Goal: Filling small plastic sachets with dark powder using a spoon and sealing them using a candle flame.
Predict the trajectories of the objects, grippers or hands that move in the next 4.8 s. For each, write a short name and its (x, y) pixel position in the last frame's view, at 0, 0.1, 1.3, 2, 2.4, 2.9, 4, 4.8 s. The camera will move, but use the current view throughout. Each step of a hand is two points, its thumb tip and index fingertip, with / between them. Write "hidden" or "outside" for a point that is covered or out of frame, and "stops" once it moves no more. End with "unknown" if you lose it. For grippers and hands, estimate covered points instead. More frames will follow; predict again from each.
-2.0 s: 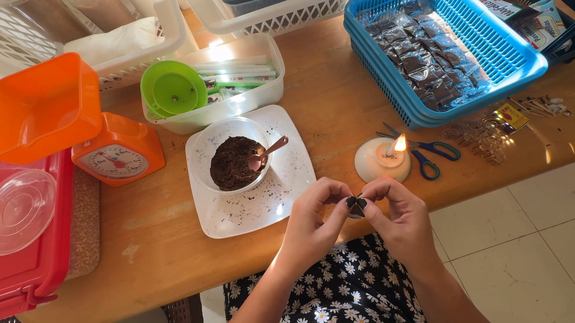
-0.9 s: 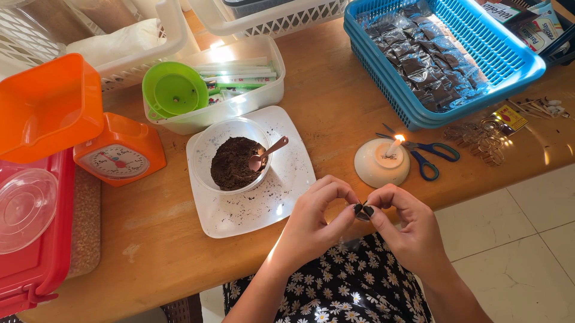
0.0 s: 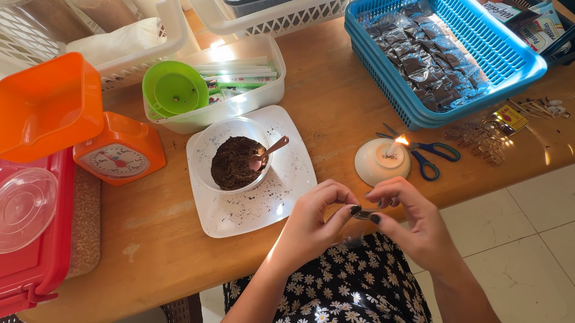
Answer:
clear plastic sachet strip with dark powder: (359, 223) (361, 220) (360, 222) (376, 200) (384, 191) (383, 183) (401, 180) (402, 179)
left hand: (352, 207)/(356, 208) (354, 207)/(357, 209) (359, 202)/(366, 183) (375, 178)/(377, 171) (380, 166)/(380, 161) (374, 158)/(375, 155) (398, 153)/(398, 151) (396, 155)/(399, 154)
right hand: (375, 215)/(368, 201) (368, 214)/(368, 211) (384, 202)/(384, 203) (399, 182)/(395, 178) (401, 168)/(397, 171) (394, 156)/(388, 159) (419, 158)/(417, 160) (421, 157)/(420, 158)

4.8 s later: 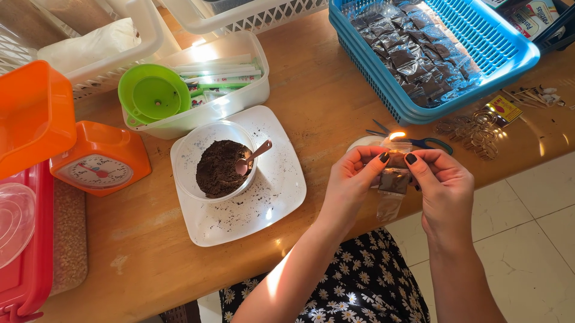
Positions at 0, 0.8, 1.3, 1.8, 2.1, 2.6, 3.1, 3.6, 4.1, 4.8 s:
clear plastic sachet strip with dark powder: (393, 180) (370, 188) (354, 216) (332, 222) (318, 226) (291, 244) (245, 222) (195, 219) (193, 213) (198, 201)
small copper spoon: (252, 156) (252, 156) (252, 156) (252, 156) (252, 156) (252, 156) (252, 156) (252, 156) (247, 160) (264, 148)
left hand: (385, 156)/(388, 155) (362, 163)/(363, 159) (345, 202)/(348, 193) (319, 221)/(325, 199) (305, 232)/(297, 203) (281, 226)/(296, 216) (215, 208)/(235, 192) (177, 195)/(187, 188) (176, 183)/(187, 173) (188, 187)/(201, 179)
right hand: (411, 156)/(411, 157) (381, 161)/(380, 164) (372, 202)/(368, 189) (353, 210)/(354, 200) (325, 216)/(325, 219) (309, 249)/(296, 249) (284, 251)/(276, 257) (262, 154)/(260, 135) (247, 154)/(241, 156) (287, 133)/(278, 138)

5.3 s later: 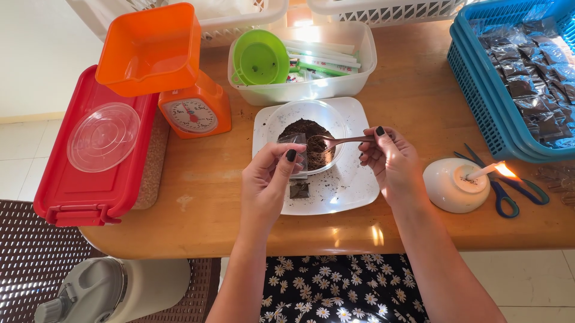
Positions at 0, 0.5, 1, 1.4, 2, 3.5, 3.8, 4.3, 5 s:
clear plastic sachet strip with dark powder: (297, 167) (297, 167) (295, 166) (297, 165) (300, 159) (301, 155) (301, 156) (301, 155) (299, 162)
small copper spoon: (346, 140) (344, 140) (341, 142) (348, 140) (357, 122) (362, 105) (359, 107) (342, 108) (332, 109)
left hand: (292, 152)/(303, 148) (288, 150)/(300, 147) (285, 151)/(297, 147) (288, 151)/(299, 148) (303, 148)/(307, 145) (302, 140)/(306, 137) (306, 141)/(308, 137) (304, 137)/(306, 134) (303, 137)/(313, 127)
right hand: (379, 131)/(367, 133) (377, 129)/(365, 132) (365, 127)/(354, 133) (381, 129)/(370, 133) (402, 110)/(389, 115) (408, 80)/(397, 88) (401, 78)/(389, 89) (377, 77)/(364, 87) (341, 85)/(339, 84)

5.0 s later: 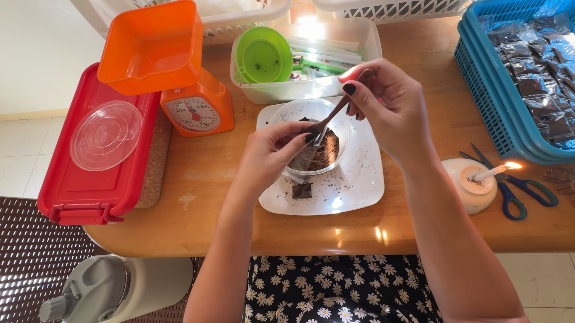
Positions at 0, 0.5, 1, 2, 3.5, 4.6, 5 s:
clear plastic sachet strip with dark powder: (303, 162) (307, 160) (304, 158) (356, 177) (405, 213) (427, 220) (427, 229)
small copper spoon: (337, 109) (335, 105) (349, 117) (363, 145) stops
left hand: (307, 136)/(317, 126) (302, 128)/(312, 119) (286, 123)/(303, 117) (354, 155)/(369, 145) (394, 210)/(399, 203) (415, 224)/(426, 217) (418, 231)/(423, 222)
right hand: (346, 84)/(345, 83) (340, 91)/(336, 91) (370, 106)/(363, 108) (357, 182)/(368, 176) (424, 209)/(415, 206) (439, 228)/(434, 214) (440, 231)/(432, 226)

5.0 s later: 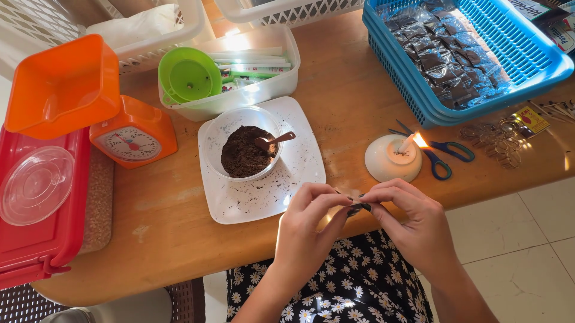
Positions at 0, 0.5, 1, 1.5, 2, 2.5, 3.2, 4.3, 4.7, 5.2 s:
clear plastic sachet strip with dark powder: (356, 205) (361, 209) (365, 213) (365, 214) (368, 214) (370, 220) (370, 212) (368, 207) (372, 206) (388, 187)
left hand: (347, 208)/(348, 199) (348, 205)/(351, 204) (354, 202)/(359, 198) (358, 204)/(363, 199) (360, 205)/(362, 197) (360, 209)/(363, 206) (367, 206)/(368, 185) (356, 199)/(359, 188) (365, 200)/(369, 192) (377, 178)/(380, 174)
right hand: (369, 204)/(361, 201) (380, 210)/(370, 194) (376, 198)/(372, 199) (374, 202)/(367, 197) (372, 201)/(369, 204) (377, 206)/(373, 210) (384, 199)/(379, 206) (387, 195)/(380, 202) (393, 185)/(387, 190) (406, 179)/(398, 177)

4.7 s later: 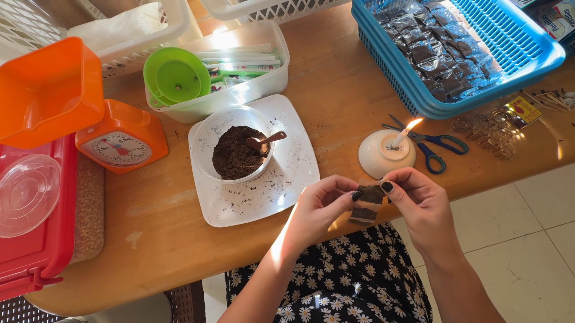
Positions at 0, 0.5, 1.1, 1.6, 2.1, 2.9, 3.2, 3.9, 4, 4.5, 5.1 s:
clear plastic sachet strip with dark powder: (367, 203) (382, 183) (386, 164) (391, 161) (398, 160) (414, 160) (403, 160) (382, 158) (384, 158) (403, 162) (412, 162)
left hand: (359, 197)/(363, 189) (370, 174)/(374, 170) (376, 150)/(380, 149) (380, 146)/(383, 146) (390, 145)/(392, 146) (404, 147)/(409, 150) (393, 146)/(397, 148) (369, 147)/(373, 146) (370, 148)/(373, 146) (393, 148)/(397, 148) (403, 148)/(409, 152)
right hand: (387, 181)/(381, 186) (399, 174)/(392, 173) (395, 151)/(389, 159) (399, 149)/(393, 156) (411, 151)/(405, 158) (429, 156)/(425, 159) (417, 151)/(411, 159) (392, 147)/(388, 157) (392, 146)/(386, 156) (418, 154)/(412, 160) (427, 158)/(424, 160)

